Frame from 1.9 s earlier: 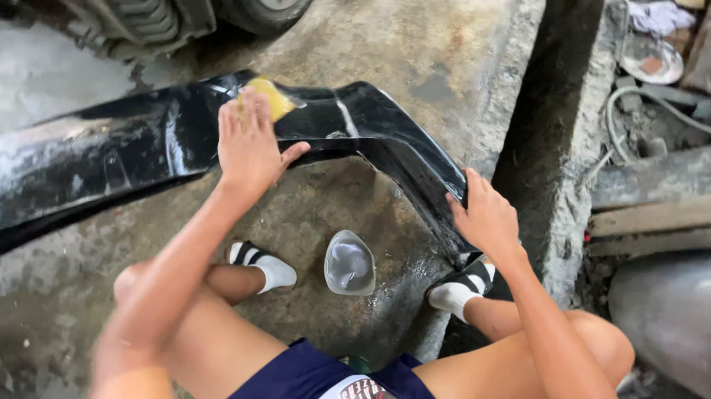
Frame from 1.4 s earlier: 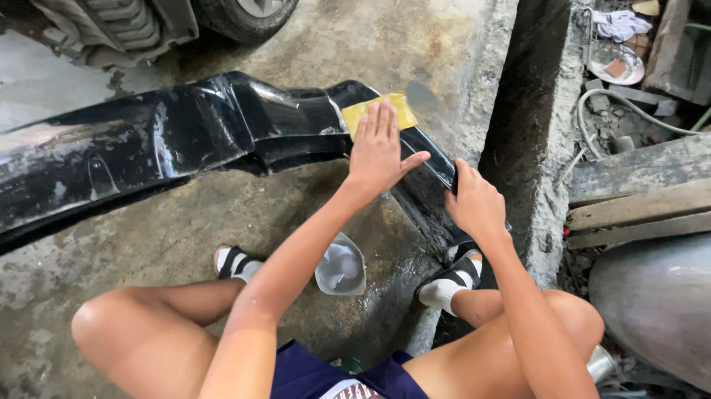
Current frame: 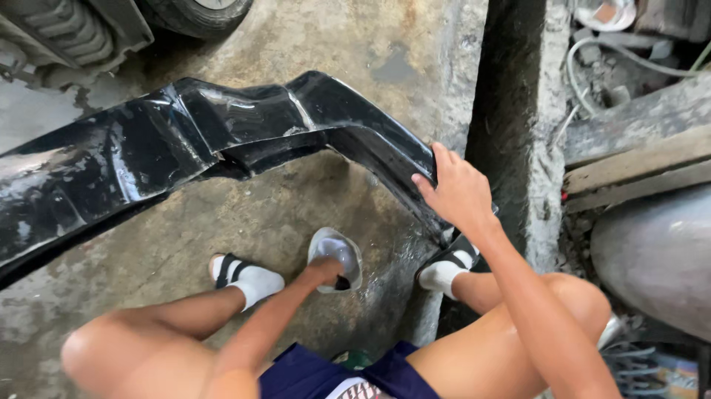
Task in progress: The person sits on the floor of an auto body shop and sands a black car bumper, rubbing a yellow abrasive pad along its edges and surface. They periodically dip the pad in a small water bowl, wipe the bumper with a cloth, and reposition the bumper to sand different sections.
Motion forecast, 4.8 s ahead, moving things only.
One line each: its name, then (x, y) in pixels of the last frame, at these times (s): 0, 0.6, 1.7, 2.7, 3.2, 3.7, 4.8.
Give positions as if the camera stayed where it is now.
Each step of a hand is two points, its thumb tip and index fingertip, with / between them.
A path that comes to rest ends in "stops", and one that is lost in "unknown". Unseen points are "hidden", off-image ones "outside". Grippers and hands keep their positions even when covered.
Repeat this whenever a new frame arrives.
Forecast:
black car bumper: (191, 127) (197, 128) (219, 128) stops
yellow abrasive pad: (339, 280) (336, 275) (316, 233) (304, 156) (277, 124) (268, 138) (278, 150)
white cloth: (337, 250) (337, 250) (352, 258) (347, 246) (372, 29) (410, 27) (391, 191)
left hand: (342, 280)/(344, 277) (350, 262)/(346, 259) (306, 239)/(318, 231) (289, 172)/(293, 160) (267, 140)/(270, 129) (254, 150)/(258, 139) (261, 161)/(263, 153)
right hand: (415, 178)/(435, 146) (421, 179)/(441, 143) (342, 282)/(336, 261) (324, 226)/(330, 231) (366, 24)/(379, 3) outside (380, 214)/(382, 190)

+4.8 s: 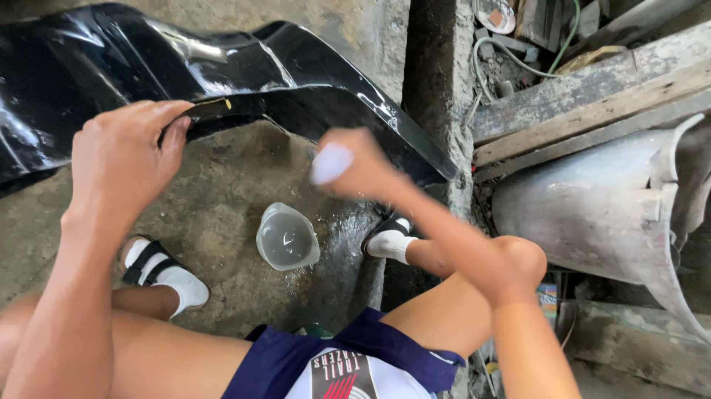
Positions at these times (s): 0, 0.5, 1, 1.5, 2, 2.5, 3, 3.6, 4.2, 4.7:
yellow abrasive pad: (207, 109) (240, 132) (178, 83) (145, 71) (87, 21) outside outside outside outside outside
white cloth: (331, 163) (284, 241) (279, 245) (301, 200) outside hidden hidden (293, 243) (293, 259) (289, 152)
left hand: (185, 121)/(186, 112) (215, 151)/(224, 134) (152, 104)/(154, 86) (123, 92)/(121, 75) (64, 48)/(59, 30) outside outside outside outside outside
right hand: (321, 187)/(323, 161) (263, 262)/(256, 231) (258, 233)/(255, 235) (309, 183)/(295, 179) outside unknown

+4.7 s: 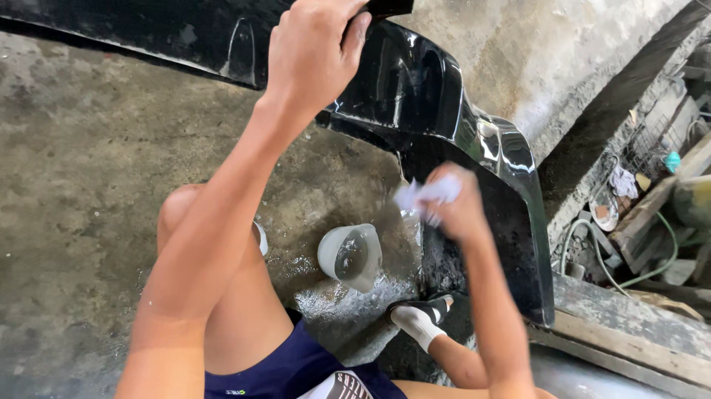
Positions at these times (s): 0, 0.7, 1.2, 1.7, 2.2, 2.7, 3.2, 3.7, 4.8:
black car bumper: (433, 98) (433, 98) (433, 98) (433, 98) (433, 98) (433, 98) (406, 69) (420, 66) (403, 66)
yellow abrasive pad: (388, 8) (367, 12) (366, 7) (365, 2) outside (385, 59) (349, 266) hidden (476, 149)
white cloth: (427, 195) (427, 80) (353, 36) (342, 22) (347, 154) (352, 257) stops
left hand: (364, 16)/outside (351, 7)/(347, 3) outside/(327, 4) outside outside (365, 72)/(367, 58) (350, 271)/(350, 268) (331, 260)/(333, 257) (475, 190)/(483, 130)
right hand: (420, 203)/(427, 190) (418, 84)/(428, 84) (326, 32)/outside (333, 0)/outside (334, 119)/(345, 120) (378, 264)/(384, 244) (485, 266)/(524, 236) (481, 260)/(507, 236) (486, 253)/(497, 228)

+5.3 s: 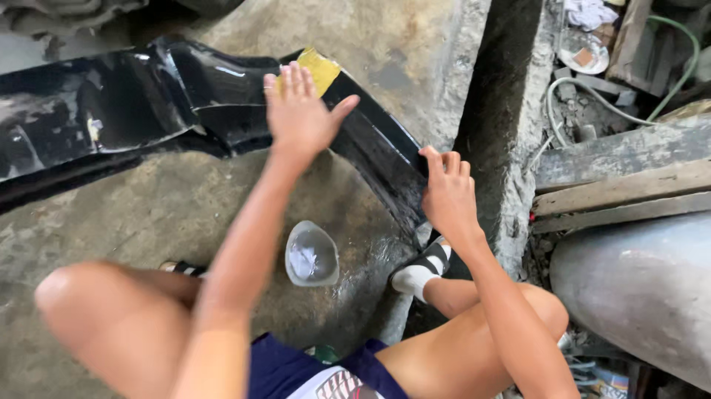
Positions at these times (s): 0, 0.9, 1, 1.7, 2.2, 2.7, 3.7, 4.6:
black car bumper: (180, 91) (191, 87) (188, 91) (246, 100) (257, 106) (250, 103) (254, 100) (246, 101)
yellow abrasive pad: (311, 73) (350, 91) (355, 100) (441, 204) (435, 203) (405, 160) (399, 166) (421, 197)
left hand: (367, 106)/(311, 66) (374, 119)/(353, 76) (387, 119)/(359, 75) (439, 235)/(444, 193) (410, 217)/(434, 197) (394, 195)/(408, 174) (378, 190)/(404, 170) (398, 214)/(426, 196)
right hand: (435, 190)/(423, 151) (439, 212)/(445, 180) (435, 218)/(445, 184) (426, 221)/(429, 199) (420, 210)/(424, 188) (417, 217)/(425, 184) (413, 210)/(423, 187) (415, 206)/(427, 184)

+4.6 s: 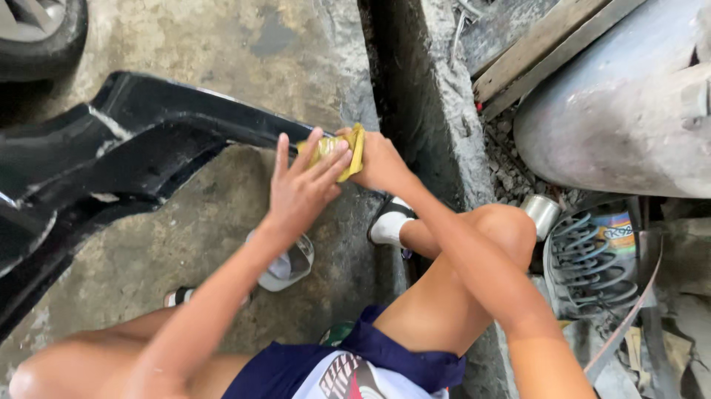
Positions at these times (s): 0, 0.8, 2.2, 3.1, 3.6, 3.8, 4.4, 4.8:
yellow abrasive pad: (337, 153) (350, 121) (350, 123) (353, 131) (359, 139) (361, 148) (330, 137) (335, 125)
left hand: (325, 181)/(339, 150) (345, 159)/(345, 124) (345, 156)/(348, 123) (353, 149)/(361, 113) (351, 159)/(360, 121) (336, 167)/(351, 130) (333, 173)/(342, 142) (342, 165)/(344, 138)
right hand: (338, 164)/(339, 136) (345, 146)/(348, 118) (340, 144)/(340, 117) (334, 132)/(335, 104) (339, 139)/(339, 117) (334, 149)/(334, 117) (333, 162)/(335, 143) (338, 149)/(338, 134)

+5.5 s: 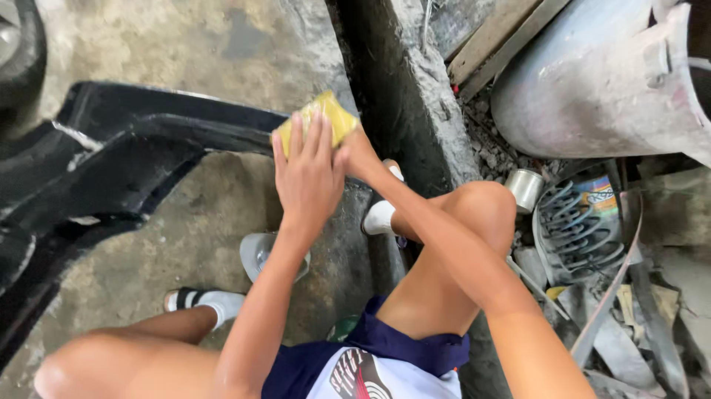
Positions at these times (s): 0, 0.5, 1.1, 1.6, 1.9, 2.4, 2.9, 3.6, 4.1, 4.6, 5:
black car bumper: (56, 183) (64, 179) (56, 184) (39, 183) (44, 183) (38, 180) stops
yellow abrasive pad: (318, 123) (308, 117) (319, 121) (329, 124) (326, 113) (321, 128) (318, 114) (302, 239) (294, 250) (242, 215) (311, 152)
left hand: (344, 158)/(326, 128) (342, 141)/(319, 112) (345, 156)/(324, 126) (362, 155)/(325, 120) (357, 149)/(322, 114) (364, 157)/(322, 111) (362, 160)/(321, 112) (291, 247)/(298, 233) (292, 250)/(294, 246) (229, 214)/(229, 203) (292, 146)/(289, 112)
right hand: (316, 154)/(313, 114) (311, 141)/(312, 123) (323, 139)/(320, 117) (319, 138)/(313, 112) (315, 132)/(313, 114) (318, 135)/(314, 120) (314, 134)/(313, 117) (324, 155)/(317, 123) (315, 157)/(319, 122) stops

